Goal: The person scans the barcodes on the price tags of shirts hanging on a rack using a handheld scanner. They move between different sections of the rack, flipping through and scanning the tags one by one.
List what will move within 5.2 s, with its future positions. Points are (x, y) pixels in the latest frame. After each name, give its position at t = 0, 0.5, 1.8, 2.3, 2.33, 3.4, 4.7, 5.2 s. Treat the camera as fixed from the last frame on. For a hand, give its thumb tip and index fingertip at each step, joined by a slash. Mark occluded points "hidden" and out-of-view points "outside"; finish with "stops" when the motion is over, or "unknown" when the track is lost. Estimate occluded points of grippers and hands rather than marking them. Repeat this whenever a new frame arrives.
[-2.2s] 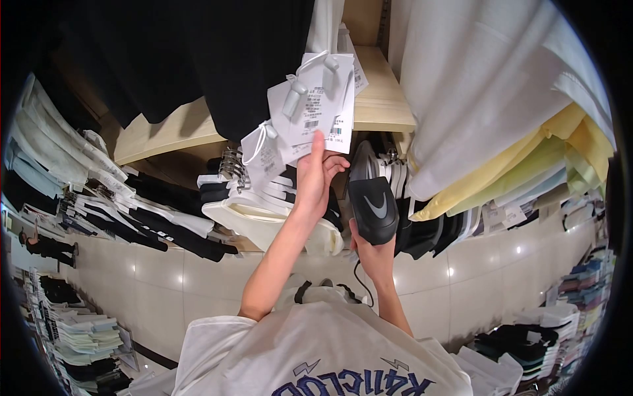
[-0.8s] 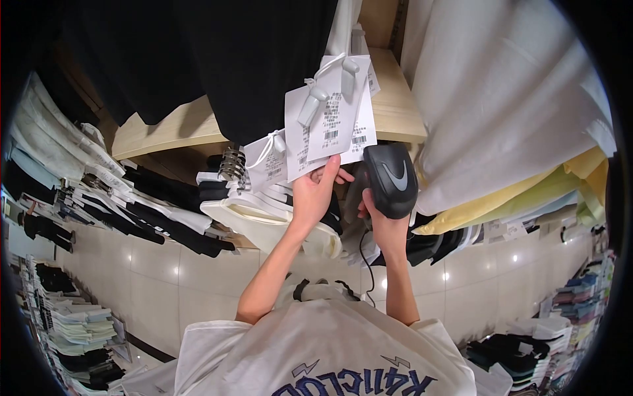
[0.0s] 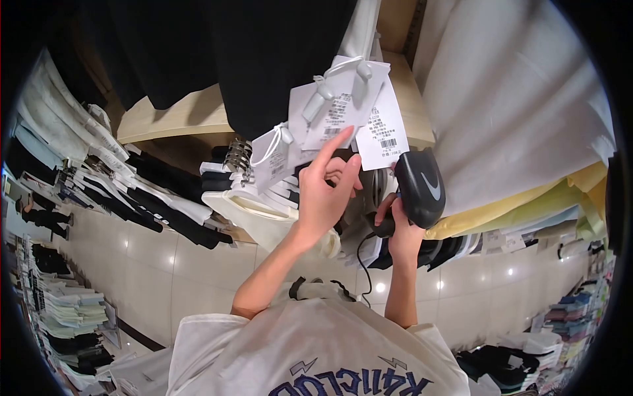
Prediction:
black handheld barcode scanner: (420, 188) (414, 186) (383, 193) (407, 207) (409, 208) (406, 204) (351, 168) (345, 228)
white price tag with security pin: (341, 104) (332, 105) (318, 99) (346, 102) stops
white barcode price tag: (381, 124) (380, 123) (348, 112) (378, 105) stops
white price tag with security pin: (382, 69) (382, 69) (382, 69) (382, 69) (382, 69) (384, 82) (339, 90) (352, 88)
left hand: (356, 160)/(351, 133) (363, 158)/(351, 127) (331, 147)/(322, 127) (399, 134)/(404, 118) (404, 128)/(407, 111) (375, 116)/(375, 96) (309, 124)/(316, 107) (336, 151)/(334, 135)
right hand: (388, 199)/(387, 193) (385, 199)/(384, 183) (357, 210)/(360, 212) (380, 219)/(382, 219) (381, 220)/(382, 220) (381, 219)/(382, 219) (319, 176)/(322, 183) (329, 257)/(342, 240)

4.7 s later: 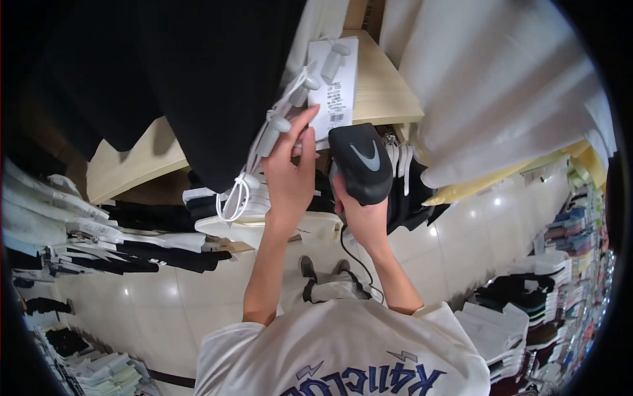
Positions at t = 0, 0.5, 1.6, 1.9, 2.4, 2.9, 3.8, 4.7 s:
black handheld barcode scanner: (362, 163) (366, 219) (495, 227) (503, 213) (502, 205) (500, 209) (501, 206) (505, 205)
white price tag with security pin: (334, 87) (346, 82) hidden hidden hidden hidden hidden hidden
white XIHO hang tag: hidden hidden (485, 182) (485, 182) (484, 184) (490, 195) (490, 193) hidden
left hand: (311, 130)/(314, 109) (345, 151)/(336, 133) (482, 202)/(468, 181) (500, 190)/(485, 166) (482, 186)/(477, 188) (493, 203)/(486, 196) (491, 203)/(487, 196) (485, 203)/(473, 202)
right hand: (333, 179)/(336, 184) (360, 251)/(366, 231) (488, 235)/(488, 236) (497, 222)/(496, 222) (498, 216)/(497, 217) (501, 223)/(498, 222) (501, 217)/(500, 219) (502, 216)/(502, 215)

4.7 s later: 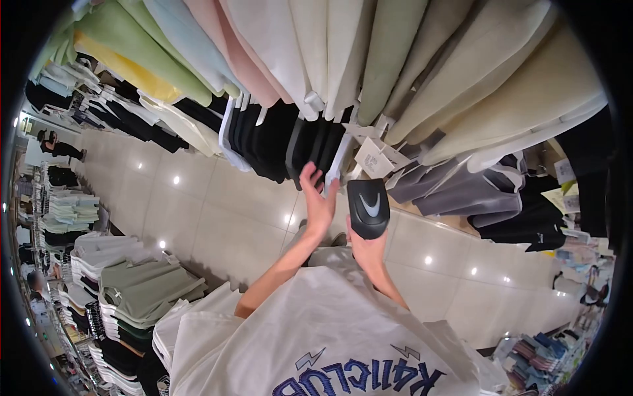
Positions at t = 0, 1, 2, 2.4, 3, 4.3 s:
black handheld barcode scanner: (369, 207) (380, 213) (376, 211) (393, 214) (385, 217) (390, 227)
white XIHO hang tag: (374, 158) (351, 169) hidden hidden hidden hidden
white XIHO hang tag: hidden hidden (372, 150) (379, 159) (359, 170) (361, 153)
white XIHO hang tag: hidden hidden (401, 163) (401, 163) hidden (378, 187)
left hand: (335, 180)/(312, 165) (347, 181)/(354, 173) (356, 182)/(352, 169) (390, 172)/(386, 159) (356, 193)/(361, 191) (361, 191)/(365, 192)
right hand: (348, 217)/(352, 217) (369, 229)/(372, 229) (363, 231)/(367, 225) (378, 233)/(382, 230) (374, 231)/(378, 231) (379, 243)/(384, 243)

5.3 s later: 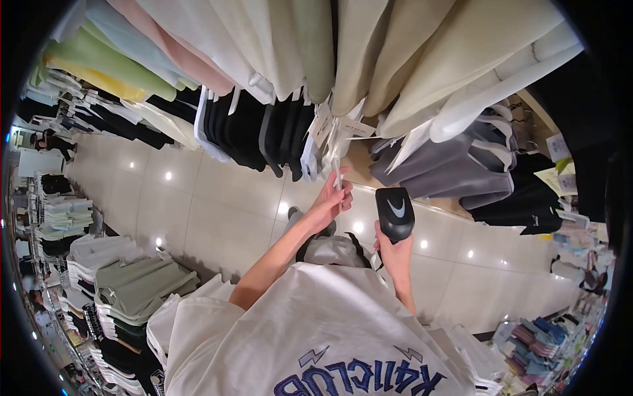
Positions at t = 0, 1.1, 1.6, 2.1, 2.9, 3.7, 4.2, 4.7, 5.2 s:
black handheld barcode scanner: (396, 213) (353, 214) (378, 219) (438, 205) (412, 201) (387, 201) (224, 187) (153, 174) (141, 131)
white barcode price tag: (411, 145) (411, 145) (411, 145) (411, 145) (400, 133) (390, 140) hidden hidden hidden
left hand: (343, 189)/(351, 172) (327, 178)/(352, 160) (340, 185)/(322, 167) (415, 157)/(407, 123) (378, 152)/(374, 147) (329, 163)/(335, 159) (206, 229)/(213, 212) (154, 216)/(156, 203) (132, 167)/(135, 155)
right hand: (377, 224)/(379, 229) (346, 235)/(351, 229) (367, 243)/(371, 237) (408, 222)/(411, 217) (386, 214)/(392, 214) (354, 209)/(359, 211) (206, 203)/(217, 199) (145, 191)/(154, 186) (131, 150)/(140, 141)

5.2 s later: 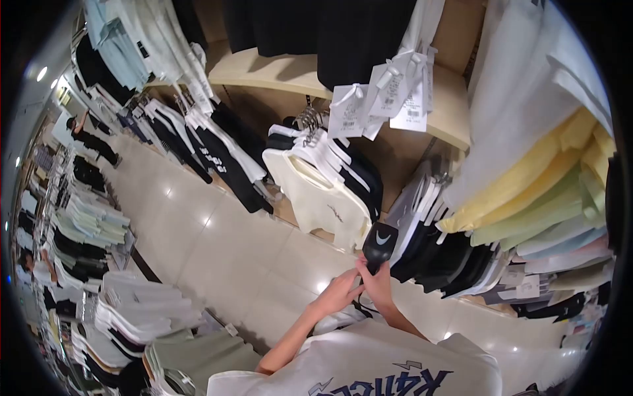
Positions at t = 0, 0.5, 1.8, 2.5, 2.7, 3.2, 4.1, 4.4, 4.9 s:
black handheld barcode scanner: (380, 244) (331, 200) (194, 141) (194, 126) (192, 118) (208, 129) (203, 125) stops
left hand: (365, 288)/(364, 270) (291, 211)/(297, 208) (198, 114)/(200, 111) (193, 125)/(194, 115) (193, 126)/(196, 121) (194, 133)/(202, 121) (197, 107)/(195, 103) stops
right hand: (359, 262)/(368, 253) (315, 216)/(319, 215) (186, 150)/(187, 140) (184, 139)/(188, 131) (182, 128)/(185, 122) (198, 137)/(199, 141) (194, 134)/(195, 137) stops

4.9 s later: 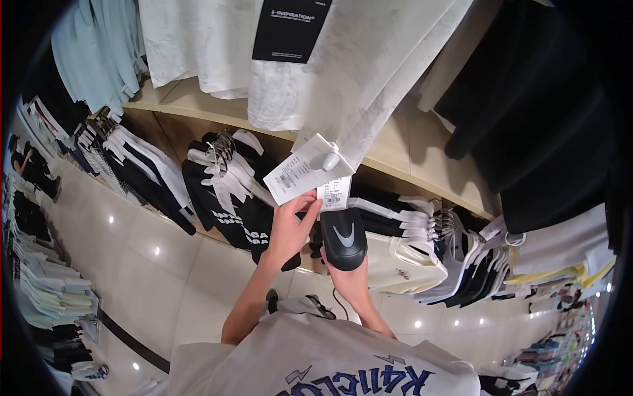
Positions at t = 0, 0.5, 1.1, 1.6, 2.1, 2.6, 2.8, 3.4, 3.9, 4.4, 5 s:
black handheld barcode scanner: (344, 238) (341, 236) (351, 236) (367, 239) (372, 241) (383, 229) (378, 228) (390, 226) (393, 218) (385, 210) (391, 221)
long white price tag with security pin: (305, 171) (301, 172) (292, 182) (333, 180) (325, 191) (325, 192) (331, 196) (344, 199) (338, 201) (336, 201) (343, 185)
white barcode price tag: hidden hidden hidden hidden hidden (355, 176) (359, 176) (373, 175) (367, 169) (364, 165) hidden
left hand: (318, 202)/(316, 197) (315, 203)/(312, 198) (284, 193)/(280, 181) (310, 174)/(313, 167) (329, 189)/(327, 179) (332, 208)/(324, 179) (339, 208)/(334, 187) (356, 214)/(350, 188) (349, 217)/(349, 193) (340, 220)/(338, 191) (303, 178)/(310, 174)
right hand: (324, 250)/(328, 250) (322, 249)/(325, 250) (329, 249)/(333, 250) (344, 250)/(345, 251) (349, 252)/(351, 251) (362, 245)/(366, 239) (360, 247)/(364, 238) (374, 245)/(380, 238) (382, 237)/(387, 229) (376, 230)/(381, 226) (369, 234)/(373, 231)

